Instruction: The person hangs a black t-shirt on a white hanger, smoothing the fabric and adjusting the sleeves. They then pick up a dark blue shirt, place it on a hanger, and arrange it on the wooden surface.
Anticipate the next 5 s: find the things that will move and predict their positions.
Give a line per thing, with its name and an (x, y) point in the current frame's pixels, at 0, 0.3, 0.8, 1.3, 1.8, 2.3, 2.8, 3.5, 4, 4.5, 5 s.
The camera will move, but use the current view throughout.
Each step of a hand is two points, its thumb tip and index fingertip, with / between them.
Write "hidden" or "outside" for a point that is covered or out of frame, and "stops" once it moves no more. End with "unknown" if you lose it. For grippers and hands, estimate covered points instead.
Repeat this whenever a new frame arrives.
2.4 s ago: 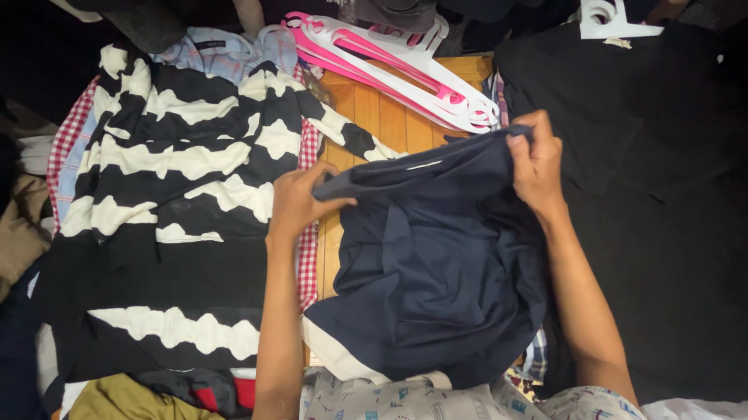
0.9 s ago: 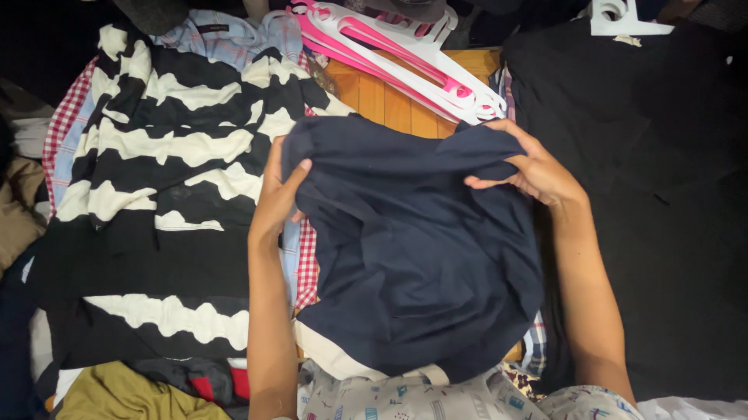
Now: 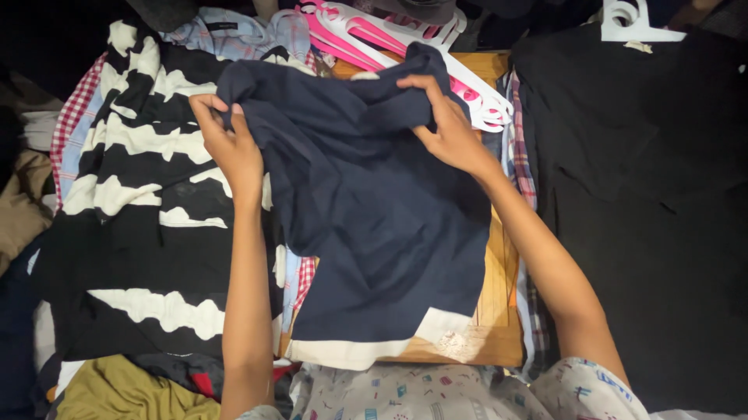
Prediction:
navy shirt with white hem: (368, 198) (373, 197) (373, 197) (374, 193) (373, 190) (376, 188) (366, 166) (358, 152) (356, 155) stops
left hand: (231, 110)/(226, 114) (287, 140)/(257, 129) (363, 216)/(351, 195) (238, 180)/(252, 174) (342, 207)/(327, 174) (399, 267)/(403, 247) (336, 194)/(358, 177) (419, 233)/(424, 216) (405, 216)/(407, 205) (377, 195)/(375, 192) (365, 199)/(364, 192)
right hand: (420, 125)/(400, 83) (409, 158)/(395, 111) (460, 239)/(468, 194) (503, 203)/(494, 188) (489, 215)/(480, 190) (501, 217)/(498, 192) (506, 170)/(497, 158) (481, 167)/(478, 160) (439, 228)/(447, 209) (481, 187)/(473, 175) (518, 144)/(520, 145)

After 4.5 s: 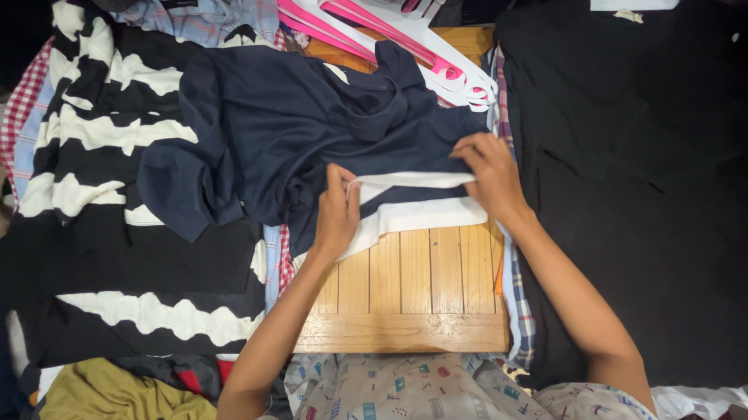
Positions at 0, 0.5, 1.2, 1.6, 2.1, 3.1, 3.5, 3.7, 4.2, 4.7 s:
left hand: (354, 184)/(352, 181) (343, 188)/(340, 181) (332, 186)/(342, 185) (358, 184)/(345, 191) (346, 173)/(339, 190) (349, 177)/(340, 189) stops
right hand: (463, 171)/(455, 159) (499, 125)/(501, 126) (465, 185)/(443, 175) (470, 147)/(456, 142) (485, 156)/(492, 97) (453, 181)/(473, 114) (472, 153)/(489, 119) (469, 151)/(485, 136) (494, 126)/(481, 129) (448, 69)/(447, 52)

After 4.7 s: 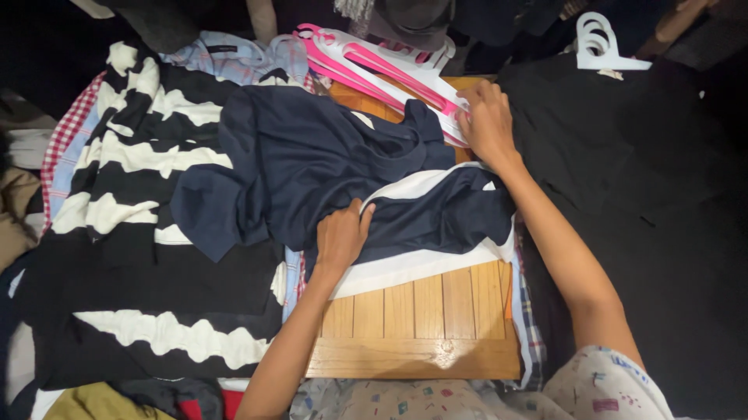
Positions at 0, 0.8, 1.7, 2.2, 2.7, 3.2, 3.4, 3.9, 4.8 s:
navy shirt with white hem: (348, 181) (349, 184) (346, 179) (351, 183) (352, 183) (353, 187) (354, 185) (356, 194) (361, 196)
white plastic hanger: (411, 72) (434, 80) (445, 234) (442, 282) (437, 283) (437, 278) (438, 273) (484, 250) (487, 253)
left hand: (372, 208)/(359, 214) (370, 209)/(358, 213) (381, 212)/(359, 220) (374, 210)/(362, 219) (371, 207)/(377, 216) (416, 251)/(425, 243) (421, 268)/(433, 261) (431, 313)/(441, 312) (407, 224)/(394, 208)
right hand: (460, 112)/(460, 98) (460, 98)/(463, 86) (495, 220)/(490, 196) (469, 268)/(461, 251) (462, 266)/(447, 245) (456, 242)/(458, 222) (461, 232)/(468, 199) (473, 222)/(488, 190) (470, 222)/(473, 199)

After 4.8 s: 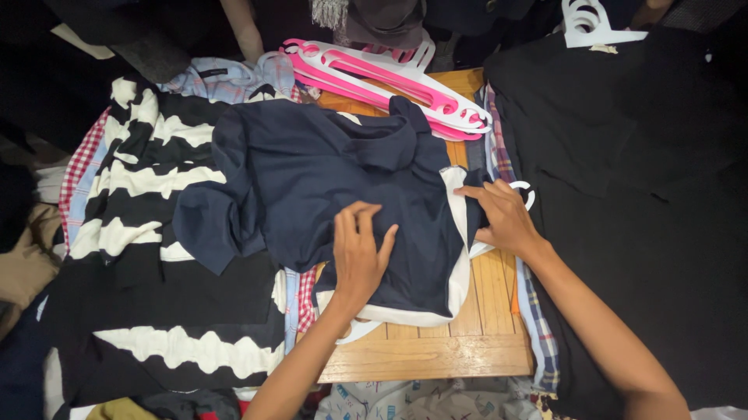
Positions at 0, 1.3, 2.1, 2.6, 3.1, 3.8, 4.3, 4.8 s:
navy shirt with white hem: (348, 201) (353, 205) (355, 214) (366, 205) (356, 207) (354, 204) (355, 209) (363, 211)
left hand: (394, 224)/(379, 210) (443, 297)/(422, 302) (396, 172)/(395, 160) (383, 84)/(375, 76) (413, 185)/(404, 167) (400, 197)/(412, 198) (446, 247)/(449, 257) (460, 246)/(464, 238)
right hand: (464, 217)/(464, 193) (468, 214)/(468, 183) (465, 218)/(466, 187) (475, 215)/(471, 192) (466, 218)/(475, 185) (465, 223)/(465, 191) (469, 219)/(472, 185) (471, 217)/(474, 180)

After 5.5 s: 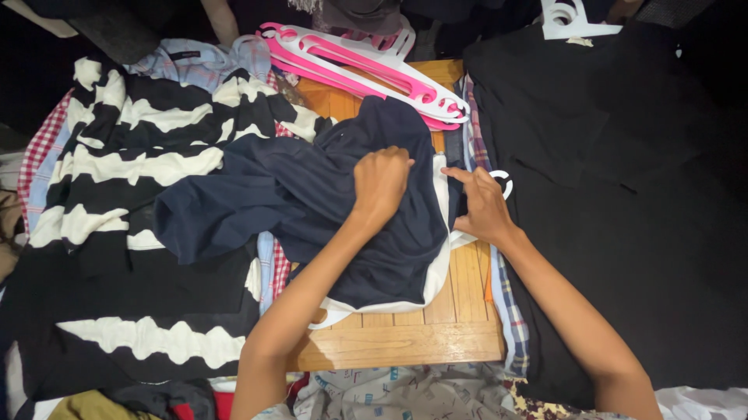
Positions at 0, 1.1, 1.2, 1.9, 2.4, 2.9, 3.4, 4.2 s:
navy shirt with white hem: (339, 204) (344, 201) (342, 198) (353, 175) (353, 176) (352, 177) (356, 186) (361, 187)
white plastic hanger: (460, 238) (509, 183) (511, 181) (530, 177) (523, 176) (521, 174) (520, 175) (413, 179)
left hand: (413, 163)/(401, 168) (468, 235)/(463, 236) (452, 230)/(454, 223) (352, 187)/(346, 173) (356, 192)/(356, 201) (359, 196)/(358, 204) (343, 198)/(347, 205) (380, 226)/(370, 224)
right hand: (435, 215)/(448, 170) (456, 185)/(448, 160) (452, 189)/(448, 159) (469, 182)/(475, 161) (461, 188)/(463, 162) (455, 185)/(459, 164) (453, 187)/(458, 163) (464, 180)/(468, 154)

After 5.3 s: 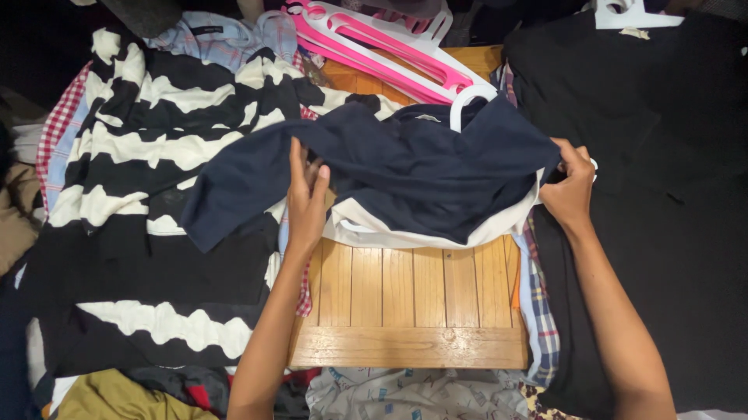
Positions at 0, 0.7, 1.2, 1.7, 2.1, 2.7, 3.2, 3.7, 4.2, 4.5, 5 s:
left hand: (324, 169)/(294, 136) (366, 194)/(363, 189) (343, 187)/(351, 188) (343, 191)/(352, 194) (304, 194)/(322, 199) (335, 200)/(334, 230) (307, 188)/(335, 197) (347, 193)/(338, 184) (336, 191)/(321, 172) (304, 185)/(299, 180) (289, 188)/(287, 183)

